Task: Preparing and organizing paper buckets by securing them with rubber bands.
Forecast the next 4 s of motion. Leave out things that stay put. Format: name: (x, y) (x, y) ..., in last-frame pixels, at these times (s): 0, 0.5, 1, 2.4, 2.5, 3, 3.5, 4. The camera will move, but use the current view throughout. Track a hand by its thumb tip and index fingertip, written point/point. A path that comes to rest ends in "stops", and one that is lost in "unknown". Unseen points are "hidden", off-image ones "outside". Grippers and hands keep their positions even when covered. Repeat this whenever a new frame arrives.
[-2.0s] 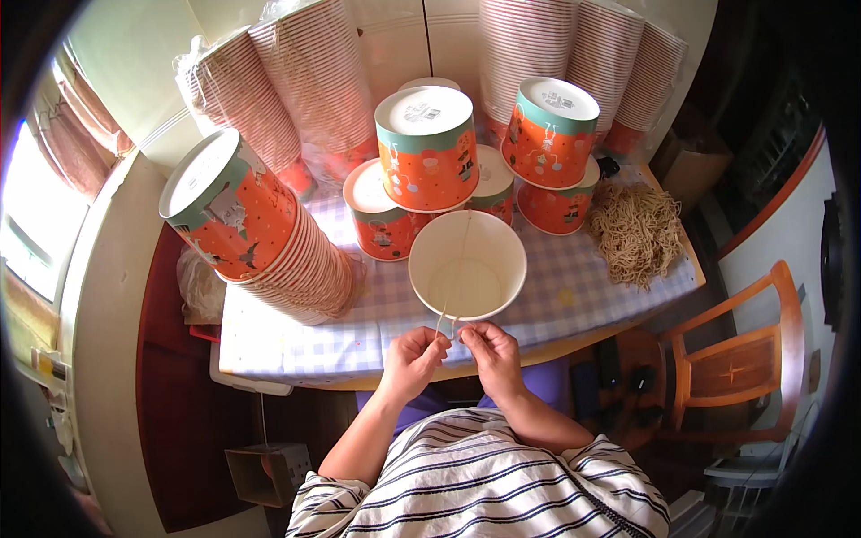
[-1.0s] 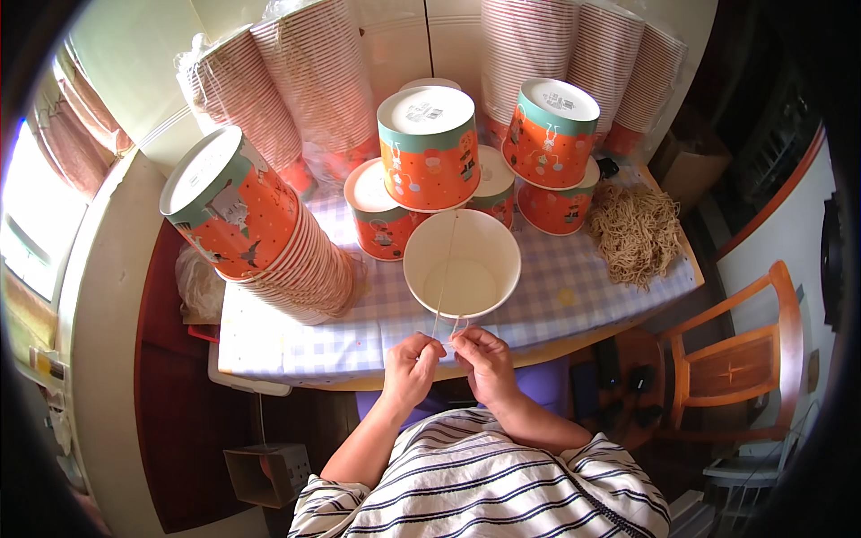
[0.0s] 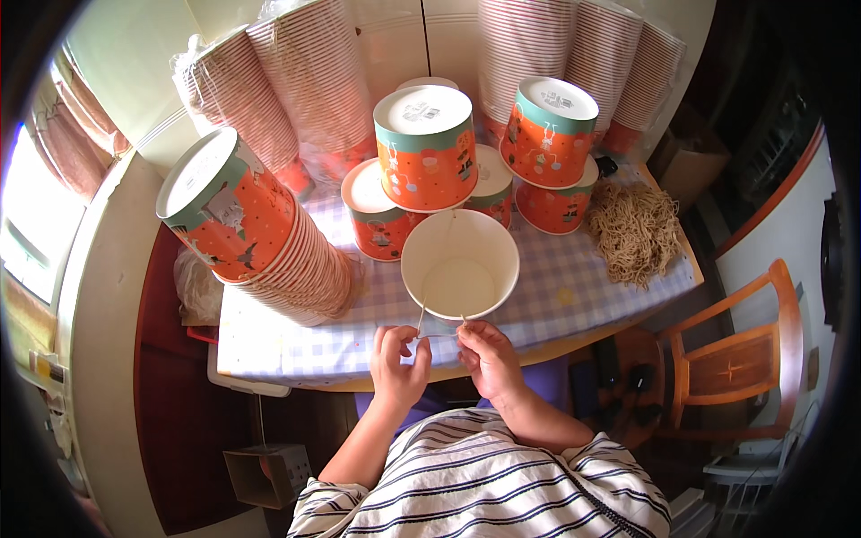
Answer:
tan string handle: (426, 303) (455, 299) stops
left hand: (420, 342)/(416, 332) (446, 351)/(448, 334) (462, 342)/(451, 333) (466, 358)/(458, 335) (467, 355)/(452, 332) (444, 333)/(453, 341) (450, 341)/(457, 345) (452, 345)/(452, 352)

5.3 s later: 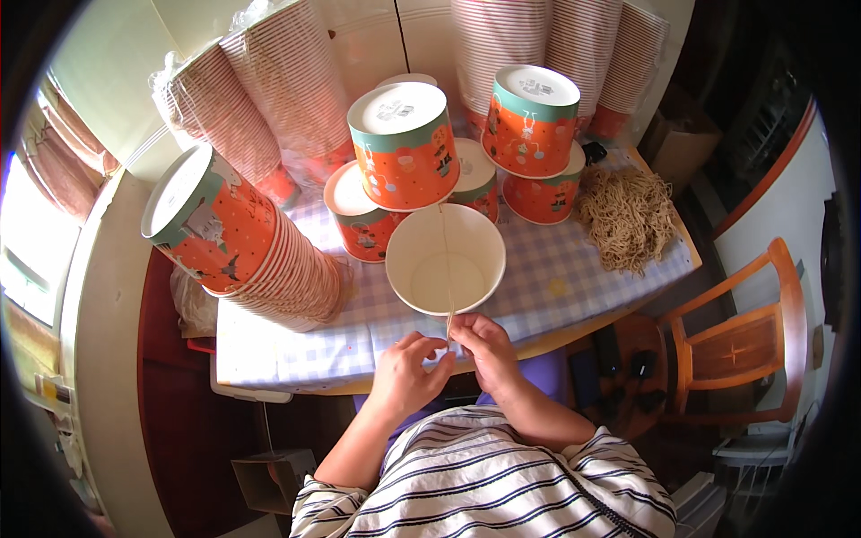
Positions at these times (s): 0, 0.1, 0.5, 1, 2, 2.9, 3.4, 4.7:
orange and teal paper bucket: (445, 260) (445, 260) (443, 259) (443, 273) (434, 271) (437, 274) (438, 272) (443, 282)
tan string handle: (448, 289) (449, 289) (449, 282) (535, 268) (479, 314) (472, 323) hidden (510, 291)
left hand: (446, 358)/(445, 348) (432, 347)/(427, 337) (429, 326)/(443, 310) (432, 342)/(451, 327) (441, 337)/(451, 324) (448, 333)/(455, 320) (455, 335)/(465, 316) (417, 346)/(431, 340)
right hand: (453, 327)/(449, 327) (463, 325)/(465, 319) (449, 325)/(454, 320) (548, 273)/(543, 272) (460, 339)/(467, 331) (457, 336)/(455, 331) (453, 336)/(452, 334) (508, 297)/(510, 293)

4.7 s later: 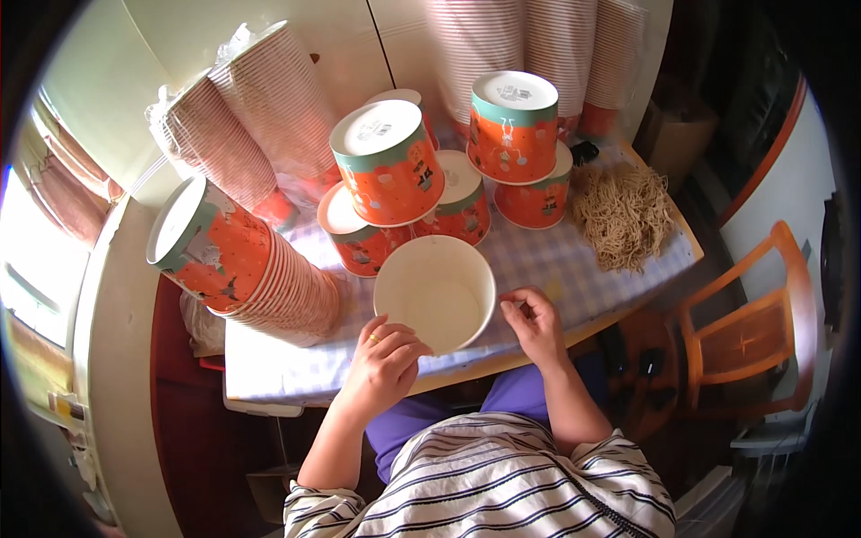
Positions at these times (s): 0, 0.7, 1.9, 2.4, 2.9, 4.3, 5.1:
orange and teal paper bucket: (435, 293) (400, 311) (388, 310) (388, 308) (400, 296) (186, 217) (203, 240)
tan string handle: (503, 299) hidden hidden hidden hidden (211, 281) (211, 281)
left hand: (411, 356)/(424, 350) (452, 355)/(447, 320) (457, 314)/(452, 278) (461, 319)/(450, 281) (405, 353)/(408, 343) (411, 331)/(410, 322) (410, 332)/(409, 322)
right hand: (500, 305)/(503, 301) (461, 333)/(462, 315) (453, 326)/(453, 318) (450, 330)/(452, 318) (457, 349)/(471, 310) (205, 151)/(197, 149) (212, 181)/(212, 186)

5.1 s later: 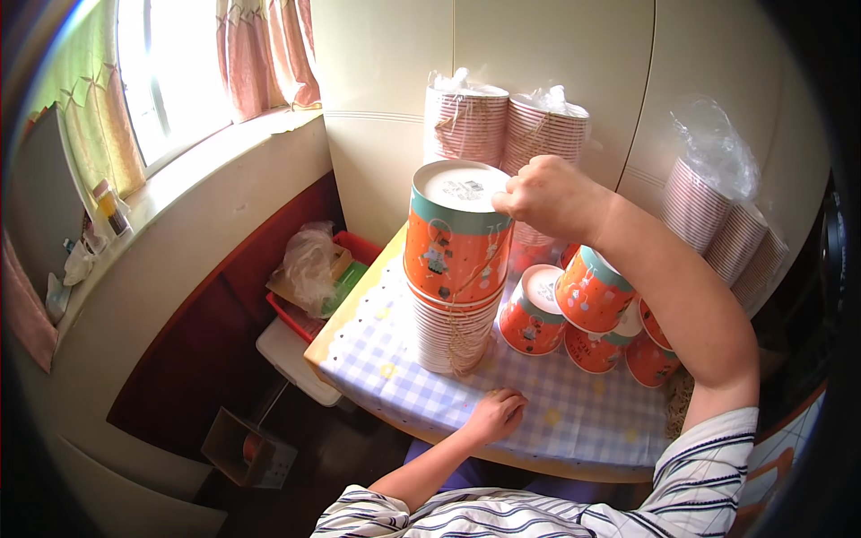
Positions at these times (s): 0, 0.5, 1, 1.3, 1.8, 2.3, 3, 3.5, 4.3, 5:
orange and teal paper bucket: (593, 291) (593, 291) (593, 291) (593, 291) (586, 282) (603, 279) (567, 381) (550, 402) (558, 417) (578, 393)
left hand: (519, 408)/(525, 401) (518, 409)/(524, 402) (519, 409)/(525, 402) (517, 409)/(523, 403) (514, 410)/(518, 403) (516, 407)/(520, 401) (522, 387)/(522, 375) (528, 372)/(536, 357) (550, 370)/(552, 355) (513, 361)/(522, 359)
right hand: (518, 202)/(517, 205) (513, 206)/(515, 209) (513, 211)/(514, 214) (508, 212)/(510, 216) (596, 277)/(602, 243) (619, 298)/(630, 281) (606, 414)/(595, 409) (604, 408)/(595, 413) (598, 394)/(599, 386) (649, 379)/(646, 382)

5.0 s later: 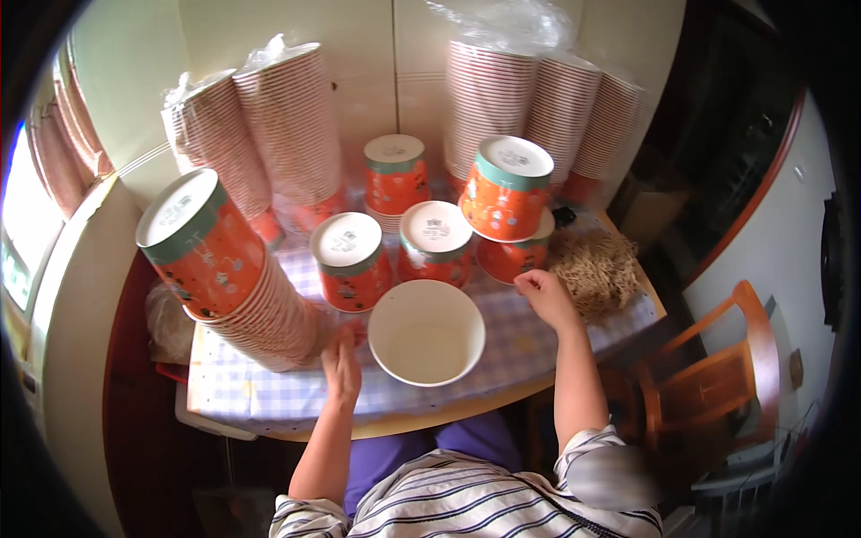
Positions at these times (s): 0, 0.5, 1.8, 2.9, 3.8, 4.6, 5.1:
tan piece of string: hidden hidden hidden (587, 257) (528, 354) (530, 350) (534, 337)
left hand: (345, 328)/(359, 321) (357, 353)/(362, 348) (373, 349)/(375, 348) (377, 387)/(382, 384) (501, 395)/(510, 387) (495, 376)/(502, 383) (492, 378)/(501, 381)
right hand: (516, 281)/(517, 284) (577, 275)/(577, 278) (594, 245)/(593, 249) (616, 211)/(608, 219) (575, 312)/(561, 320) (577, 312)/(565, 323) (596, 283)/(586, 284)

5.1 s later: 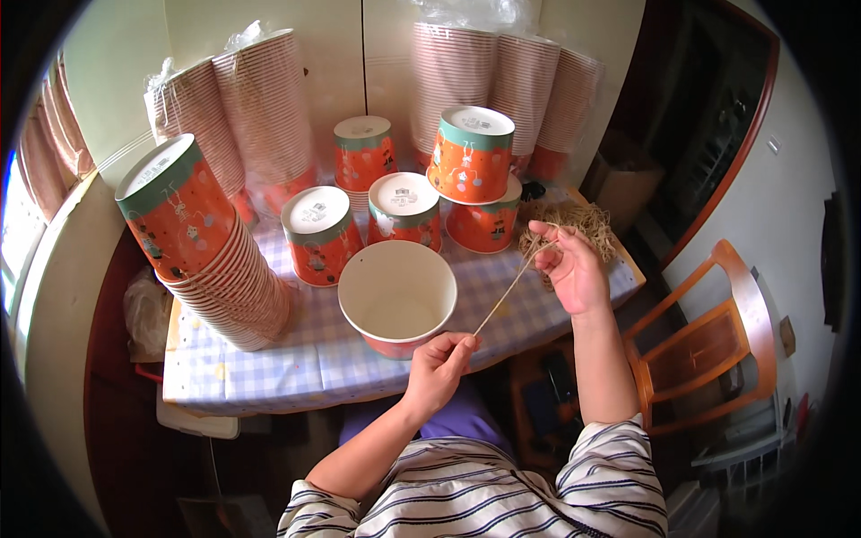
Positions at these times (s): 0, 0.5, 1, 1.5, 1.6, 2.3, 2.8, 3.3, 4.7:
tan piece of string: (509, 289) (463, 360) (439, 373) (438, 368) (435, 367) (430, 379) hidden hidden (633, 98)
left hand: (470, 337)/(479, 342) (460, 358)/(465, 366) (424, 363)/(438, 375) (433, 369)/(439, 371) (431, 369)/(435, 371) (426, 389)/(425, 380) (406, 347)/(420, 336) (376, 177)/(378, 174) unknown
right hand: (565, 229)/(555, 231) (468, 365)/(461, 345) (449, 373)/(447, 368) (448, 369)/(446, 365) (445, 368)/(442, 363) (438, 380)/(439, 374) (447, 341)/(442, 332) (401, 169)/(406, 169) outside

